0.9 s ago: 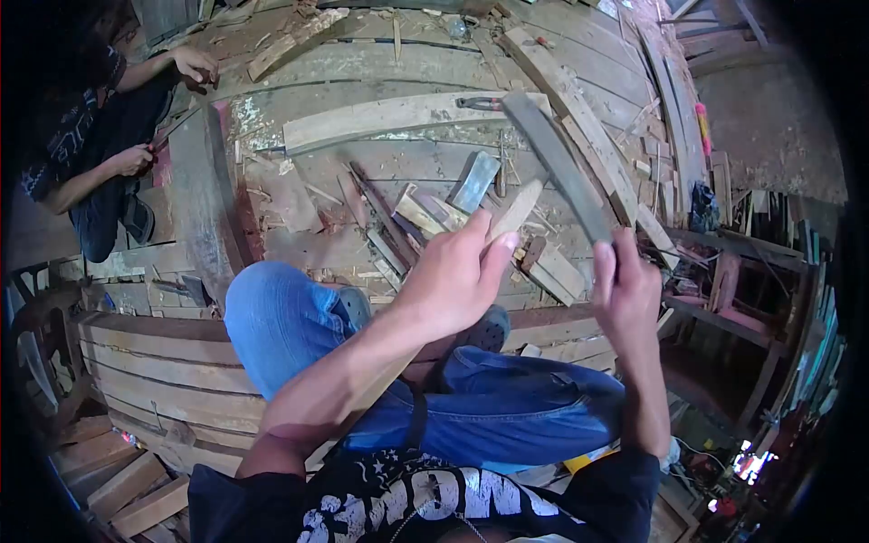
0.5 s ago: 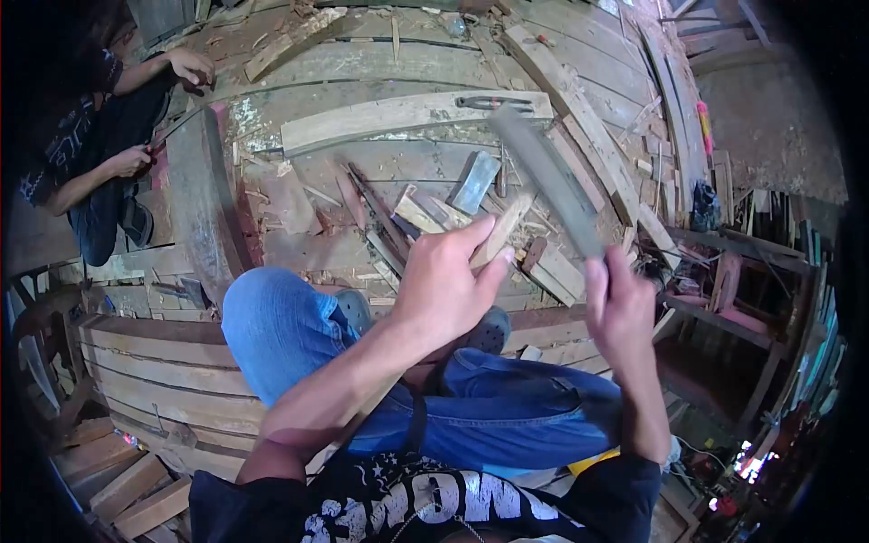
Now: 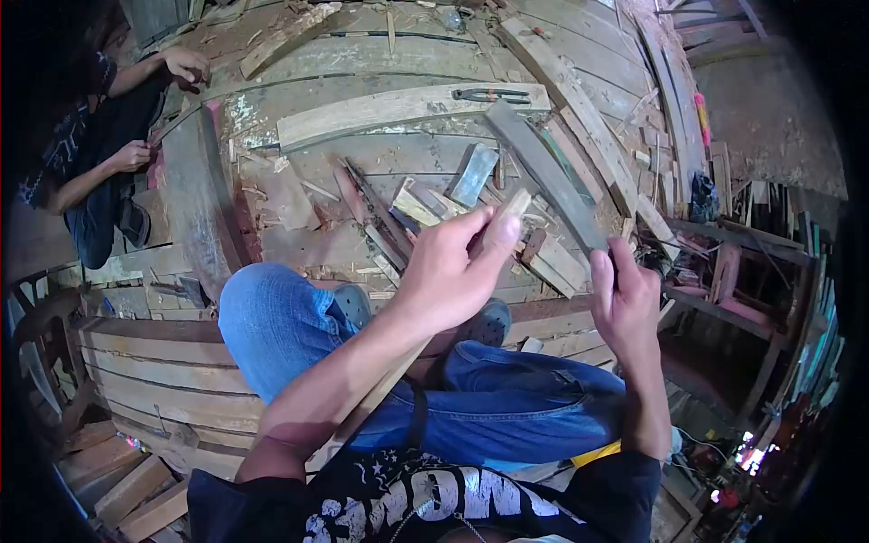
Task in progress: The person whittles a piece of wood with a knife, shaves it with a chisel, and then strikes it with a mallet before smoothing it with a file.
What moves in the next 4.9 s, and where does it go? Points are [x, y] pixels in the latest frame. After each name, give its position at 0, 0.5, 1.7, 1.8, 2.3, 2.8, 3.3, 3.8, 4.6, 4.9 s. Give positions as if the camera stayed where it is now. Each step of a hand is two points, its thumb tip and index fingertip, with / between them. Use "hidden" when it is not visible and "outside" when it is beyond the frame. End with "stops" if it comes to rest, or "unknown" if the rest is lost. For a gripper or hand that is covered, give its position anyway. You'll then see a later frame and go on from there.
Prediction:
large long-bladed knife: [550, 183] [566, 185] [521, 210] [541, 190] [517, 216] [566, 174] [523, 207] [555, 183] [557, 183] [531, 200]
left hand: [511, 226]/[504, 225] [513, 232]/[510, 252] [515, 237]/[499, 207] [511, 228]/[515, 227] [510, 244]/[510, 243] [510, 262]/[504, 238] [505, 255]/[494, 223] [507, 261]/[494, 236] [506, 249]/[493, 236] [501, 247]/[482, 236]
right hand: [593, 255]/[602, 251] [598, 260]/[612, 261] [565, 274]/[583, 270] [580, 262]/[596, 263] [568, 275]/[585, 276] [593, 255]/[605, 260] [575, 265]/[589, 267] [591, 251]/[603, 252] [592, 249]/[605, 255] [576, 257]/[590, 260]

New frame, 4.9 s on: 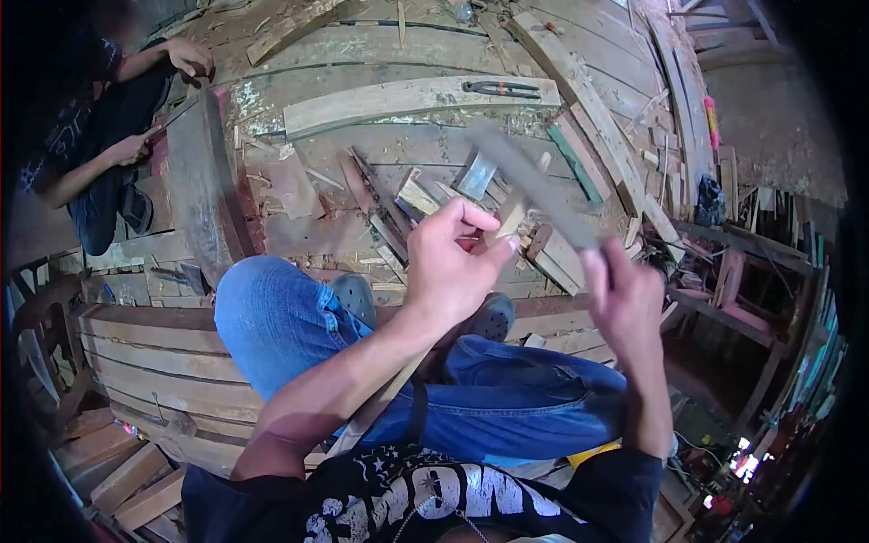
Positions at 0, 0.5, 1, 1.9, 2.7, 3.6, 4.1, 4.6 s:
long wooden stick: [506, 223] [507, 223] [510, 229] [510, 233] [509, 225] [501, 237] [500, 245] [512, 242]
large long-bladed knife: [543, 194] [548, 191] [569, 176] [552, 203] [559, 204] [524, 228] [521, 234] [559, 210]
left hand: [511, 241]/[492, 229] [515, 244]/[491, 224] [518, 253]/[494, 233] [526, 247]/[508, 247] [518, 241]/[497, 240] [513, 246]/[497, 242] [512, 249]/[495, 242] [522, 260]/[516, 253]
right hand: [586, 255]/[601, 258] [599, 238]/[615, 243] [604, 238]/[615, 248] [591, 267]/[602, 264] [586, 276]/[599, 277] [561, 290]/[585, 294] [560, 294]/[583, 297] [593, 272]/[609, 283]

